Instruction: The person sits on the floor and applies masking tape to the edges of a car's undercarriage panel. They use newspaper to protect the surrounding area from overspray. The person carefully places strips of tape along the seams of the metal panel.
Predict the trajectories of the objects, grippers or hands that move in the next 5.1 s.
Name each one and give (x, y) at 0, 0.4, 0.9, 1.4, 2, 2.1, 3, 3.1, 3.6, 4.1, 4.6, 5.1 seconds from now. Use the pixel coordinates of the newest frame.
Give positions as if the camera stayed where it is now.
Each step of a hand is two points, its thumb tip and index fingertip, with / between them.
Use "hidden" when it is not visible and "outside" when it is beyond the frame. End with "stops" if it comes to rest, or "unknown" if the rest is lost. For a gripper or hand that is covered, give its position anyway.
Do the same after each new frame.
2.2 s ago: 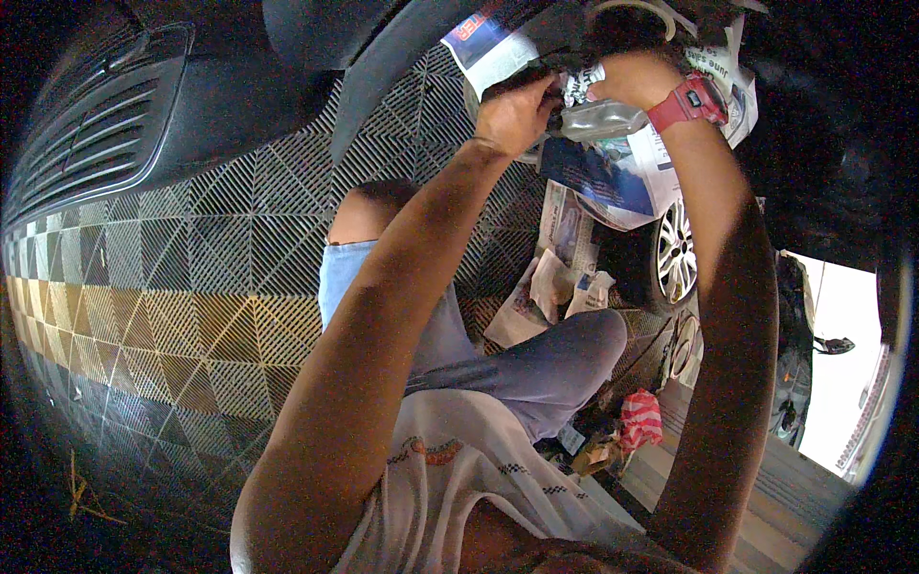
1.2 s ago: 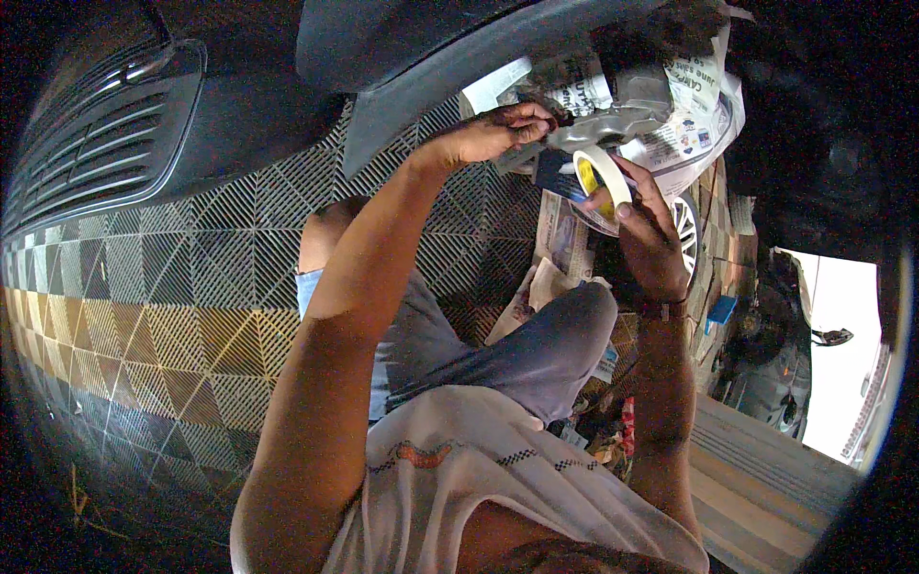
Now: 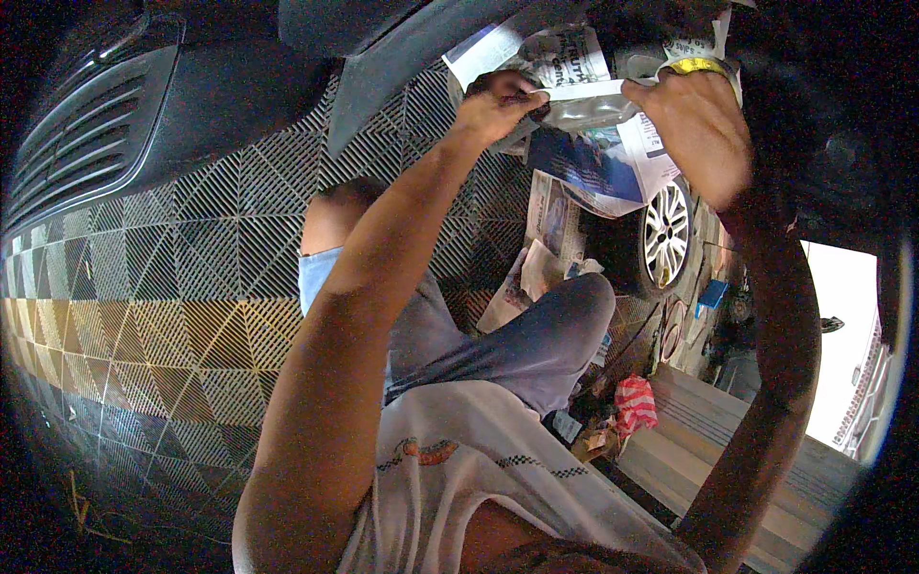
roll of masking tape: (695, 69) (695, 62) hidden hidden hidden hidden hidden hidden (693, 43) (712, 50) (734, 58) (757, 68)
strip of masking tape: (586, 90) (591, 84) (593, 82) (602, 75) (607, 72) (605, 69) (599, 72) (592, 67) (608, 65) (601, 67) (596, 63) (603, 76)
left hand: (545, 101)/(529, 99) (545, 101)/(530, 90) (547, 87)/(528, 53) (570, 93)/(551, 83) (578, 93)/(548, 86) (577, 88)/(546, 80) (596, 87)/(563, 65) (590, 85)/(555, 57) (596, 82)/(591, 61) (602, 76)/(592, 61) (603, 73)/(589, 41) (606, 81)/(596, 70)
right hand: (651, 104)/(637, 83) (659, 97)/(661, 94) (649, 80)/(644, 62) (658, 73)/(664, 78) (652, 72)/(653, 72) (648, 67)/(649, 68) (720, 72)/(722, 97) (714, 48)/(719, 68) (630, 67)/(636, 61) (610, 53)/(619, 53) (603, 46)/(612, 36) (697, 95)/(708, 89)

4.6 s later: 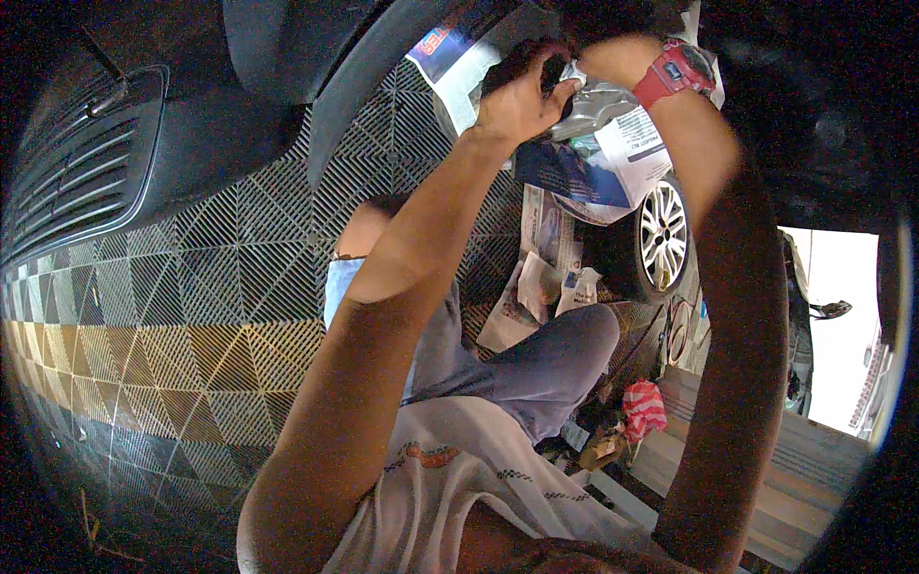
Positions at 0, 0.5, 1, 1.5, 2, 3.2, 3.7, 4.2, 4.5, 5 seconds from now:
roll of masking tape: (706, 51) (729, 58) (737, 192) (730, 204) (729, 213) (687, 84) hidden hidden hidden hidden
left hand: (578, 83)/(562, 52) (582, 91)/(573, 80) (573, 82)/(564, 59) (581, 84)/(571, 51) (578, 81)/(563, 63) (579, 83)/(559, 55) (568, 84)/(537, 56) (580, 92)/(558, 63) (577, 88)/(554, 66) (581, 94)/(559, 59)
right hand: (580, 55)/(588, 44) (670, 95)/(681, 88) (684, 225)/(695, 216) (679, 238)/(690, 228) (675, 242)/(684, 236) (634, 127)/(636, 112) (579, 75)/(588, 67) (582, 75)/(586, 68) (582, 69)/(584, 58) (584, 71)/(586, 60)

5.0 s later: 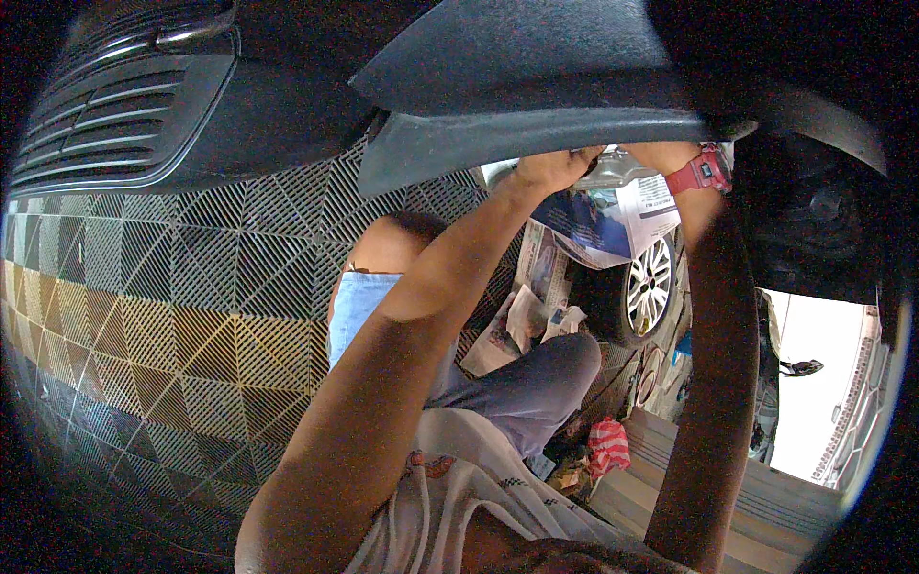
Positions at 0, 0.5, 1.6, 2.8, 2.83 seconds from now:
left hand: (610, 149)/(595, 112) (610, 146)/(588, 131) (593, 151)/(580, 131) (577, 145)/(565, 121) (577, 146)/(566, 121)
right hand: (613, 126)/(616, 116) (612, 126)/(613, 104) (608, 132)/(601, 112) (597, 127)/(590, 111) (597, 126)/(591, 111)

